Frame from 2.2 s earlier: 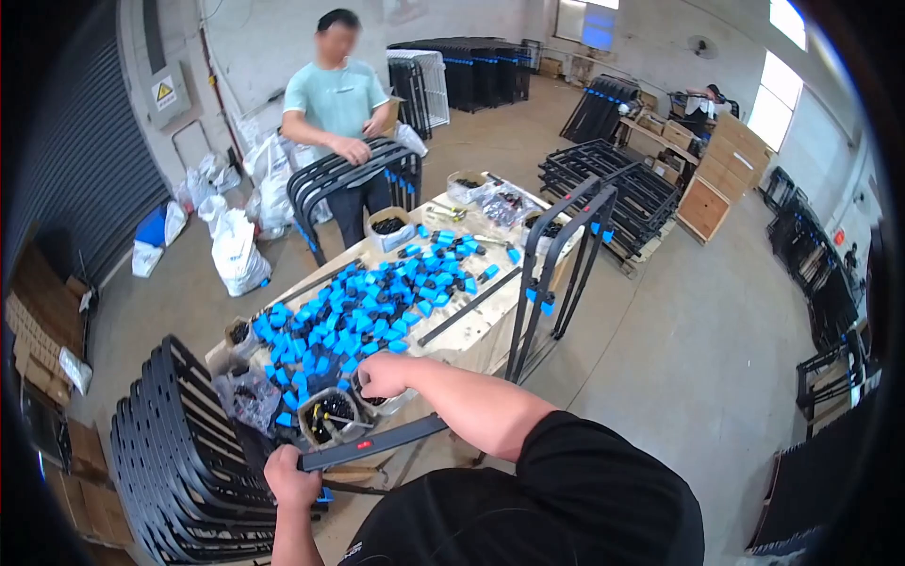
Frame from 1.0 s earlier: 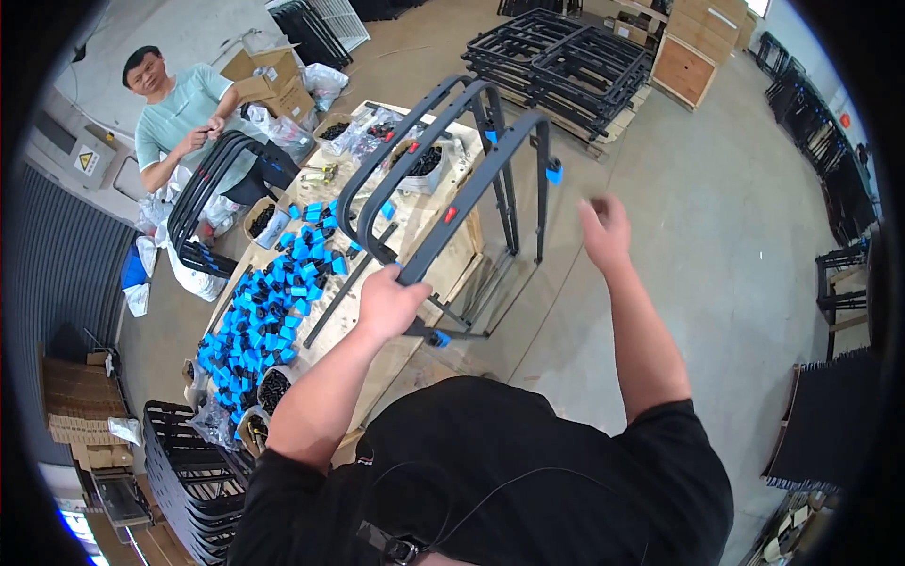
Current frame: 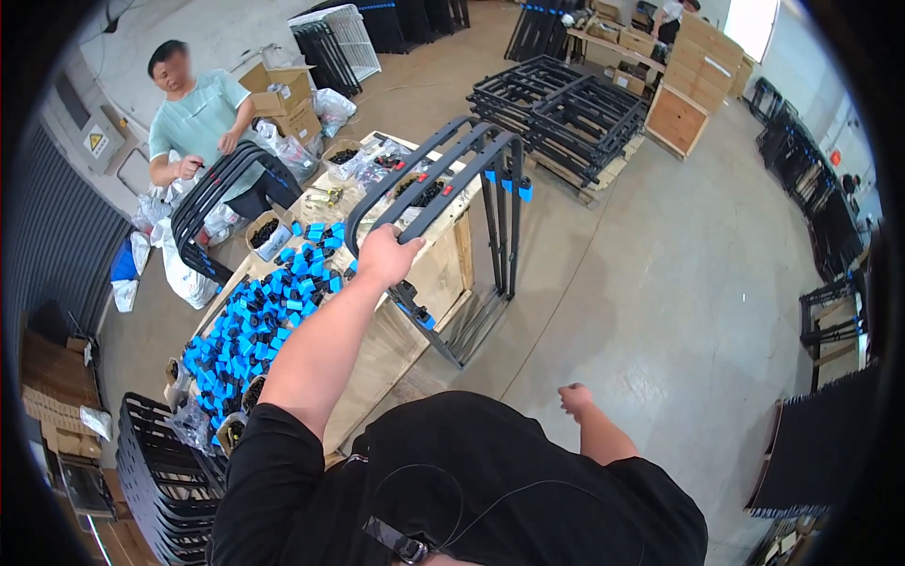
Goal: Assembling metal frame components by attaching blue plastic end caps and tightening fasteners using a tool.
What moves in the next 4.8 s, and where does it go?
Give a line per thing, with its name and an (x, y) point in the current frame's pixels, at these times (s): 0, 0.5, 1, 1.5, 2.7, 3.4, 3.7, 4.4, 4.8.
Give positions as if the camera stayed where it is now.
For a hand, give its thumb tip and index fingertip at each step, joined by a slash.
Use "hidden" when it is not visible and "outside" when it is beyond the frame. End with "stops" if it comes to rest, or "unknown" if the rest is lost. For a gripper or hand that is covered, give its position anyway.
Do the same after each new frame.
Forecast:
black metal frame with blue caps and red insert: (445, 195) (444, 235) stops
black U-shaped metal frame: hidden hidden (139, 534) (144, 545) (138, 541) outside outside outside outside
left hand: (423, 243)/(396, 239) (366, 452)/(358, 455) (265, 549)/(268, 550) (172, 560)/outside (152, 553)/(163, 559) outside outside outside outside
right hand: (562, 391)/(565, 393) (544, 413)/(549, 403) (391, 380)/(391, 368) (299, 431)/(301, 420) (243, 473)/(248, 464) (309, 488)/(318, 479) (341, 502)/(346, 491) outside/(288, 562) (284, 550)/(277, 546)

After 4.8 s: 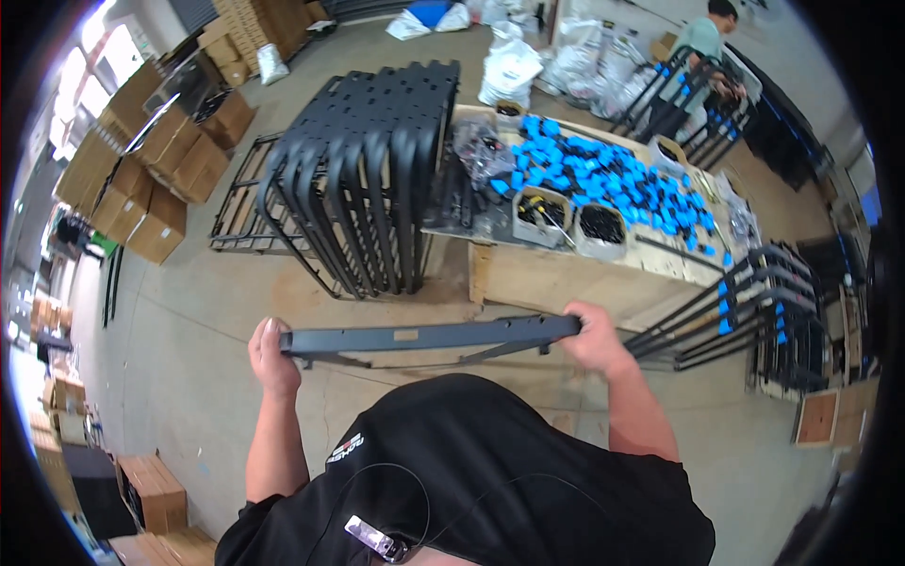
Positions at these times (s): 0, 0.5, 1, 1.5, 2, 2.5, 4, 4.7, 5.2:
black U-shaped metal frame: (424, 337) (573, 303) (574, 254) (579, 212) (573, 198) (597, 194) (582, 195) stops
handful of small black fasteners: hidden hidden hidden hidden hidden hidden hidden (605, 228) (615, 263)
left hand: (272, 321)/(285, 336) (467, 262)/(457, 286) (471, 220)/(463, 241) (489, 173)/(484, 194) (476, 161)/(480, 174) (543, 151)/(531, 146) (572, 158)/(552, 164) (568, 158)/(550, 163) (563, 150)/(555, 150)
right hand: (560, 338)/(565, 329) (668, 324)/(674, 317) (664, 271)/(671, 265) (664, 235)/(668, 228) (654, 218)/(659, 216) (651, 232)/(667, 214) (596, 223)/(594, 222) (615, 210)/(610, 216) (613, 250)/(611, 257)

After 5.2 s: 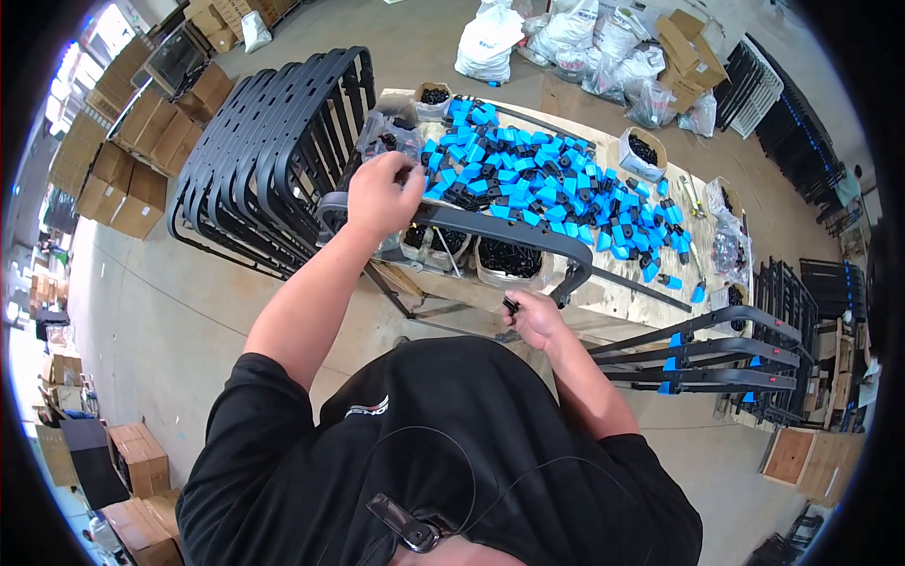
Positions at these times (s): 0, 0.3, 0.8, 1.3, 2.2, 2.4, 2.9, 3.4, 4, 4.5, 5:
black U-shaped metal frame: (455, 219) (461, 226) (461, 226) (461, 226) (461, 226) (461, 226) (461, 226) (474, 233) (456, 250) (453, 255) (454, 247)
handful of small black fasteners: (512, 306) (540, 341) (547, 391) (534, 386) (511, 378) (502, 348) (532, 365) (611, 326) hidden hidden hidden
left hand: (416, 176)/(407, 176) (428, 270)/(424, 262) (470, 236)/(468, 234) (469, 243)/(468, 243) (458, 228)/(459, 228) (478, 286)/(484, 278) (445, 327)/(461, 310) (490, 217)/(481, 211) stops
right hand: (511, 290)/(510, 296) (532, 320)/(536, 329) (554, 372)/(549, 382) (538, 402)/(533, 409) (521, 362)/(517, 371) (519, 329)/(506, 337) (547, 349)/(535, 356) (623, 311)/(617, 318) (607, 176)/(613, 182) (589, 172)/(604, 177) (619, 177)/(615, 187)

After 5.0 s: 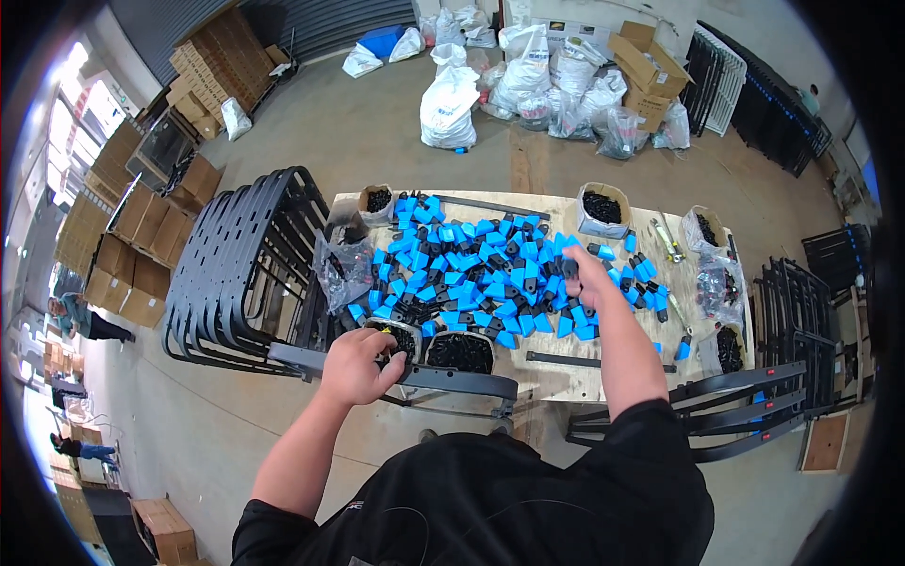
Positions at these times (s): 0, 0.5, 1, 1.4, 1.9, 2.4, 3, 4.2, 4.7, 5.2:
black U-shaped metal frame: (396, 372) (396, 351) stops
blue and black plastic end cap: (570, 266) (504, 450) (393, 394) (369, 348) (414, 438) (484, 444) (479, 422) (503, 427) stops
blue and black plastic end cap: (568, 248) (477, 457) (398, 415) (376, 356) (370, 362) stops
handful of small black fasteners: hidden hidden (483, 489) (509, 507) (535, 471) (508, 439) (514, 453) (523, 422) (523, 423) hidden
left hand: (403, 357)/(390, 352) (466, 477)/(485, 438) (404, 401)/(402, 398) (377, 334)/(379, 348) (422, 430)/(425, 436) (496, 456)/(494, 440) (502, 440)/(488, 429) (509, 428)/(511, 416) (507, 427)/(505, 418) (503, 433)/(499, 423)
right hand: (568, 255)/(567, 265) (512, 447)/(488, 418) (498, 452)/(465, 472) (519, 475)/(504, 489) (535, 454)/(526, 456) (516, 420)/(496, 421) (512, 430)/(496, 437) (526, 403)/(522, 416) (519, 402)/(520, 419) (521, 403)/(517, 409)

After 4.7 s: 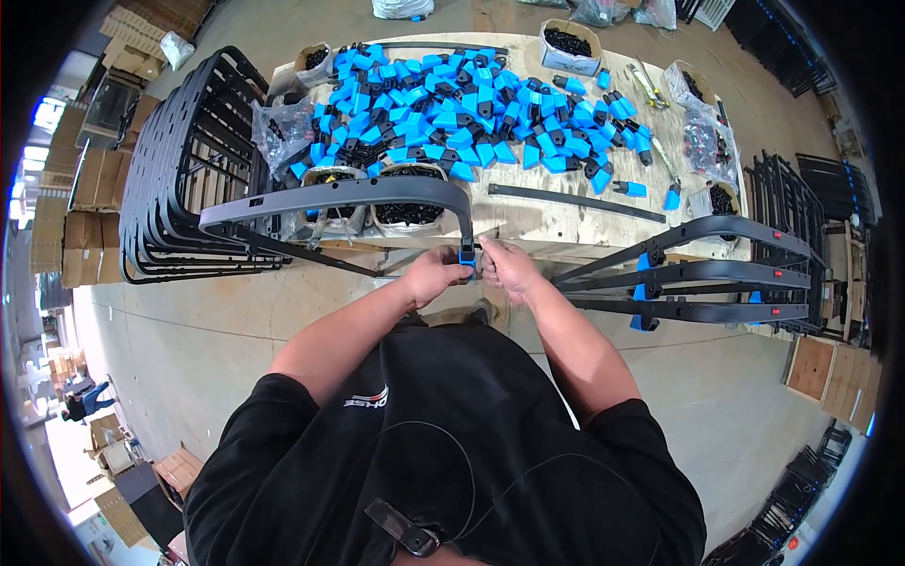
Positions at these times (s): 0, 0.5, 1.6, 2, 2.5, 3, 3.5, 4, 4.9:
handful of small black fasteners: (488, 265) hidden (477, 282) (481, 278) hidden hidden hidden hidden (509, 293)
left hand: (470, 270)/(468, 263) (466, 279)/(462, 269) (461, 278)/(456, 263) (464, 271)/(460, 257) (453, 236)/(454, 252) (456, 247)/(455, 250) (449, 237)/(447, 248) (452, 242)/(453, 251) (388, 221)/(382, 223)
right hand: (481, 240)/(484, 260) (482, 239)/(480, 249) (471, 251)/(458, 268) (468, 256)/(463, 265) (469, 247)/(481, 248) (472, 250)/(483, 249) (471, 251)/(483, 247) (470, 250)/(482, 246) (505, 262)/(504, 277)

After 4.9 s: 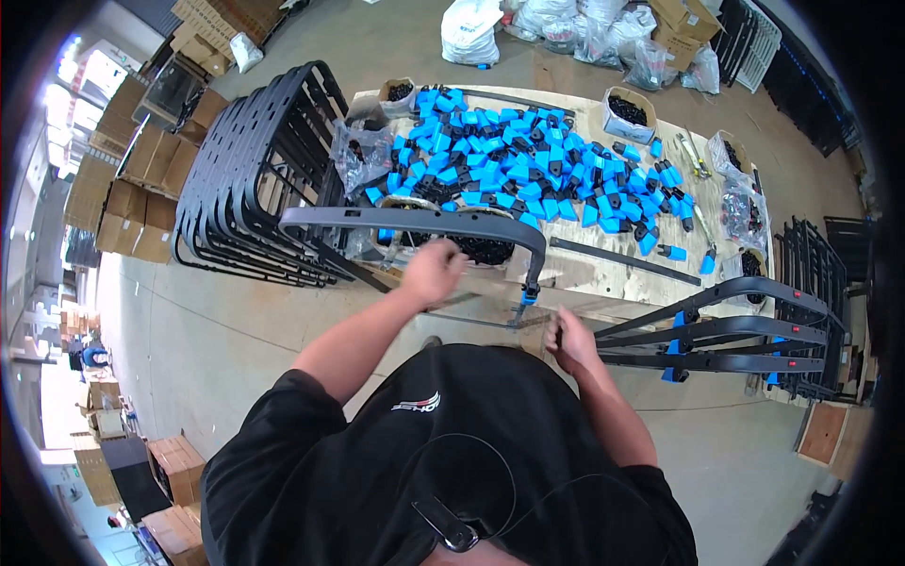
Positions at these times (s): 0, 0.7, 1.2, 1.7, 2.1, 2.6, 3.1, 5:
blue and black plastic end cap: (385, 236) (381, 254) (338, 285) (326, 280) (343, 282) (332, 283) (330, 277) hidden
handful of small black fasteners: (557, 337) (424, 349) (334, 298) (320, 290) hidden hidden hidden hidden
left hand: (458, 257)/(451, 257) (387, 262)/(394, 249) (321, 296)/(329, 274) (324, 306)/(327, 282) (315, 273)/(314, 273) (311, 261)/(314, 267) (320, 256)/(320, 264) (315, 279)/(318, 273)
right hand: (557, 308)/(554, 322) (433, 316)/(430, 327) (367, 263)/(337, 278) (350, 257)/(325, 268) (338, 287)/(347, 291) (332, 293)/(344, 288) (329, 286)/(339, 271) (332, 279)/(332, 286)

